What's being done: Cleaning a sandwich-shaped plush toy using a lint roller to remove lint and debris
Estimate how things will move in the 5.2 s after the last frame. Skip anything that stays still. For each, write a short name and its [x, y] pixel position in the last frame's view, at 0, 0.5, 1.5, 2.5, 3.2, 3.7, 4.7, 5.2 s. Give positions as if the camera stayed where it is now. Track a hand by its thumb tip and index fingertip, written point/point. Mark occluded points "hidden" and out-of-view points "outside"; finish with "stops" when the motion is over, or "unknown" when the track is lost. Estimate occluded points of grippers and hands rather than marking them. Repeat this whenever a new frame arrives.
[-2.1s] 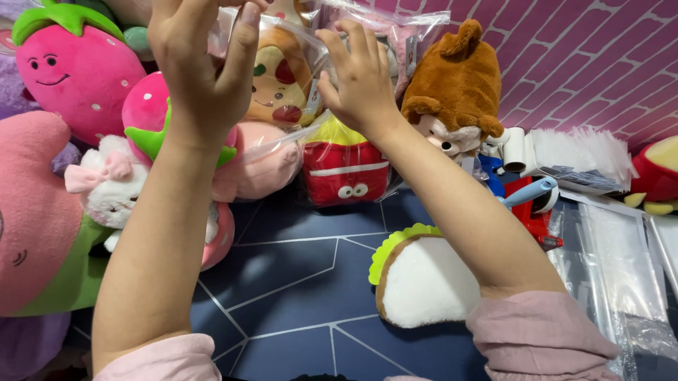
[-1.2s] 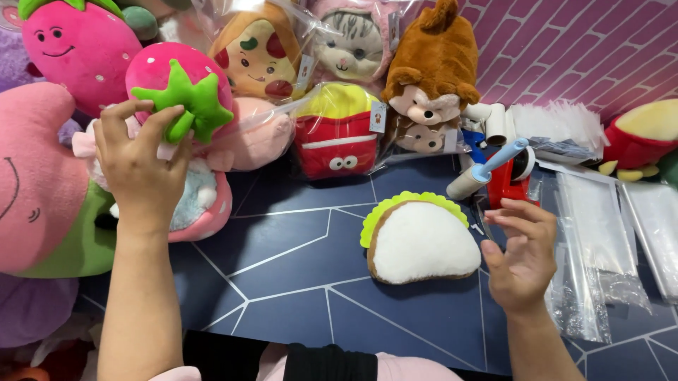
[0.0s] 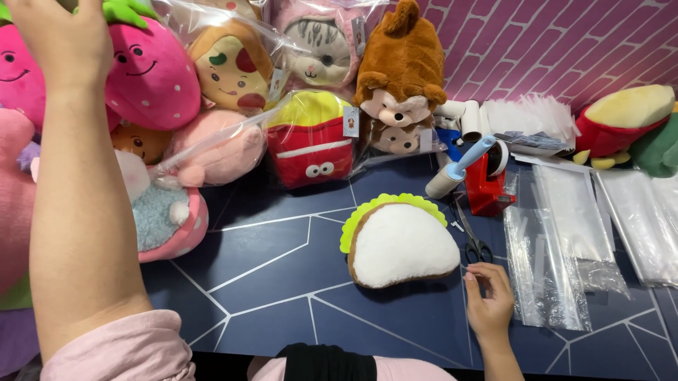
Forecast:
sandwich-shaped plush toy: [400, 241] [400, 241] [400, 241] [400, 241] [400, 241] [400, 241] [394, 256] [393, 257]
smaller pink strawberry plush: [148, 69] [146, 55] [146, 55] [146, 55] [158, 50] [168, 67] stops
pink pig plush in clear bag: [217, 148] [217, 148] [221, 129] [230, 140] [219, 141] stops
left hand: outside [257, 168]/[225, 126] [219, 110]/[213, 89] [217, 104]/[200, 96] [202, 89]/[177, 59] [261, 164]/[249, 140] [354, 276]/[349, 243] [341, 236]/[337, 214]
right hand: [470, 275]/[468, 271] [468, 273]/[465, 270] [456, 273]/[454, 271] [454, 272]/[452, 271] [454, 272]/[451, 270] [457, 271]/[459, 263] [438, 283]/[443, 265] [440, 281]/[446, 260]

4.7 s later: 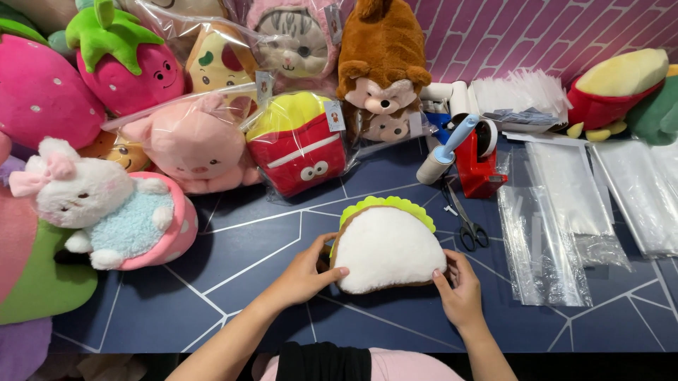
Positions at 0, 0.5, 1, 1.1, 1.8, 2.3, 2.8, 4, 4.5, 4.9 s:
sandwich-shaped plush toy: [387, 246] [385, 246] [384, 243] [383, 245] [376, 247] [376, 245] [377, 240] [368, 228] [370, 230] [368, 234]
lint roller with blue handle: [445, 152] [445, 152] [445, 152] [445, 152] [445, 152] [445, 152] [448, 149] [413, 203] [385, 240] [407, 202]
left hand: [346, 268]/[341, 236] [332, 229]/[327, 207] [330, 229]/[334, 222] [329, 227]/[333, 221] [319, 220]/[317, 212] [328, 225]/[333, 214] [324, 224]/[328, 213] [321, 198]/[320, 212] [326, 201]/[325, 217] [316, 205]/[319, 223]
right hand: [434, 269]/[439, 251] [436, 267]/[442, 246] [434, 262]/[440, 247] [432, 263]/[437, 248] [441, 263]/[437, 256] [444, 243]/[445, 234] [442, 130]/[465, 116] [434, 234]/[434, 212] [413, 268]/[413, 254] [430, 237]/[426, 220]

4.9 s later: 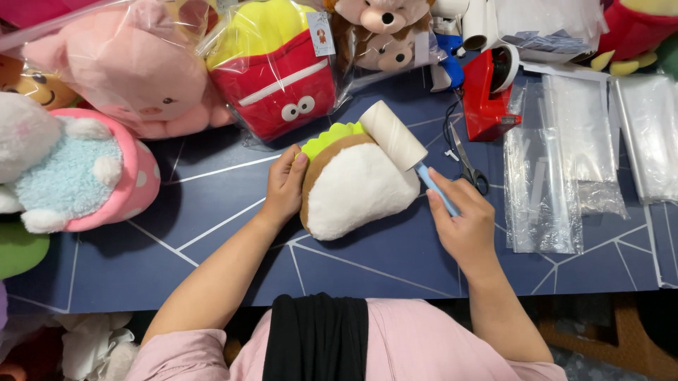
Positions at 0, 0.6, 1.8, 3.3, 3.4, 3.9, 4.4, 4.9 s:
sandwich-shaped plush toy: [357, 183] [357, 174] [352, 176] [357, 169] [355, 171] [357, 169] [349, 184] [343, 191]
lint roller with blue handle: [406, 151] [359, 223] [341, 246] [373, 197] [397, 169] [348, 203] [387, 176] [384, 147]
left hand: [298, 152]/[302, 172] [293, 143]/[298, 165] [304, 141]/[301, 157] stops
right hand: [430, 193]/[427, 173] [400, 243]/[392, 227] [385, 251]/[387, 260] [403, 221]/[401, 211] [420, 203]/[417, 195] [391, 227]/[388, 212] [425, 198]/[421, 181] [416, 174]/[415, 162]

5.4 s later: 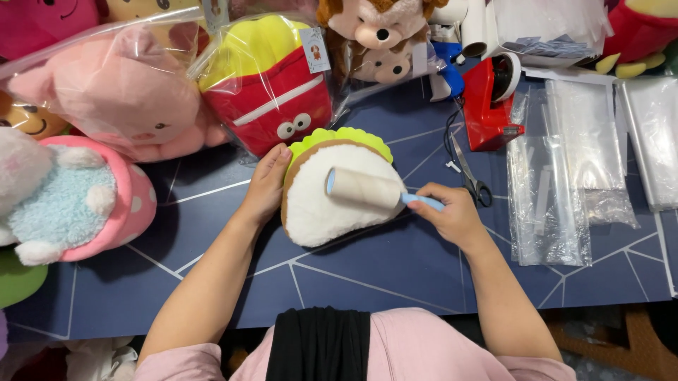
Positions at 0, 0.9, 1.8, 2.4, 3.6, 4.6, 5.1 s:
sandwich-shaped plush toy: [339, 190] [341, 189] [346, 194] [364, 187] [342, 198] [339, 192] [353, 202]
lint roller with blue handle: [379, 192] [406, 174] [432, 161] [415, 193] [378, 154] [356, 205] [406, 152]
left hand: [288, 149]/[292, 168] [284, 149]/[288, 167] [291, 162]/[294, 174] [319, 158]/[312, 167] [305, 146]/[306, 165] [302, 145]/[306, 163] [314, 153]/[312, 168]
right hand: [410, 201]/[416, 206] [426, 203]/[424, 196] [443, 197]/[441, 195] [434, 225]/[430, 217] [417, 187]/[406, 172] [404, 207]/[386, 198] [437, 180]/[427, 167]

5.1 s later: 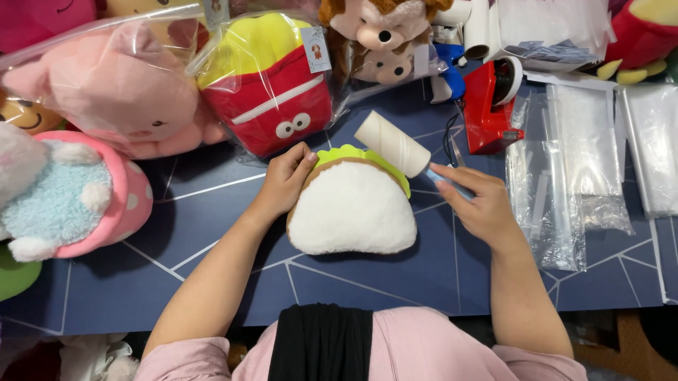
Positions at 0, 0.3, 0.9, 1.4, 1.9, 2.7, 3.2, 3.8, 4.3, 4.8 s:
sandwich-shaped plush toy: [351, 203] [356, 202] [355, 203] [364, 184] [366, 183] [352, 196] [344, 191] [340, 194] [351, 197] [366, 178]
lint roller with blue handle: [406, 155] [408, 164] [421, 180] [406, 205] [434, 167] [376, 181] [366, 214] [375, 142] [401, 154] [365, 218]
left hand: [313, 152]/[311, 168] [316, 152]/[313, 168] [316, 151]/[312, 166] [309, 146]/[310, 162] [311, 147]/[311, 167] [310, 147]/[314, 171] [302, 145]/[304, 161] [299, 142]/[301, 157] [315, 155]/[308, 167] [314, 149]/[308, 166]
right hand: [436, 184]/[426, 170] [433, 193]/[423, 179] [445, 207]/[439, 191] [431, 226]/[423, 230] [452, 195]/[444, 199] [412, 194]/[409, 186] [413, 223]/[399, 211] [412, 169]/[405, 156] [431, 181]/[425, 171] [395, 241]/[392, 234]

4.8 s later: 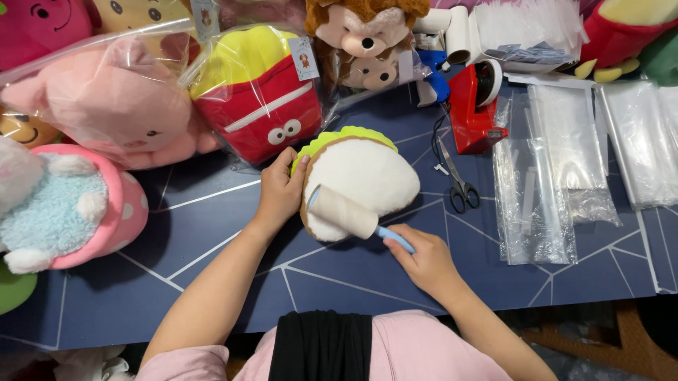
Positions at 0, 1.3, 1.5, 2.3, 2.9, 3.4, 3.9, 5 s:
lint roller with blue handle: [357, 219] [382, 205] [352, 233] [385, 194] [420, 174] [417, 181] [419, 175] [419, 146]
left hand: [304, 155]/[300, 171] [305, 153]/[301, 167] [304, 152]/[301, 165] [307, 154]/[303, 167] [299, 165]/[299, 144] [336, 194]/[317, 141] [327, 184]/[308, 144] [313, 166]/[317, 143]
right hand: [387, 241]/[384, 234] [405, 234]/[408, 241] [379, 252]/[386, 256] [407, 224]/[408, 230] [437, 203]/[434, 215] [436, 206]/[433, 214] [435, 202]/[434, 209] [440, 173]/[445, 178]

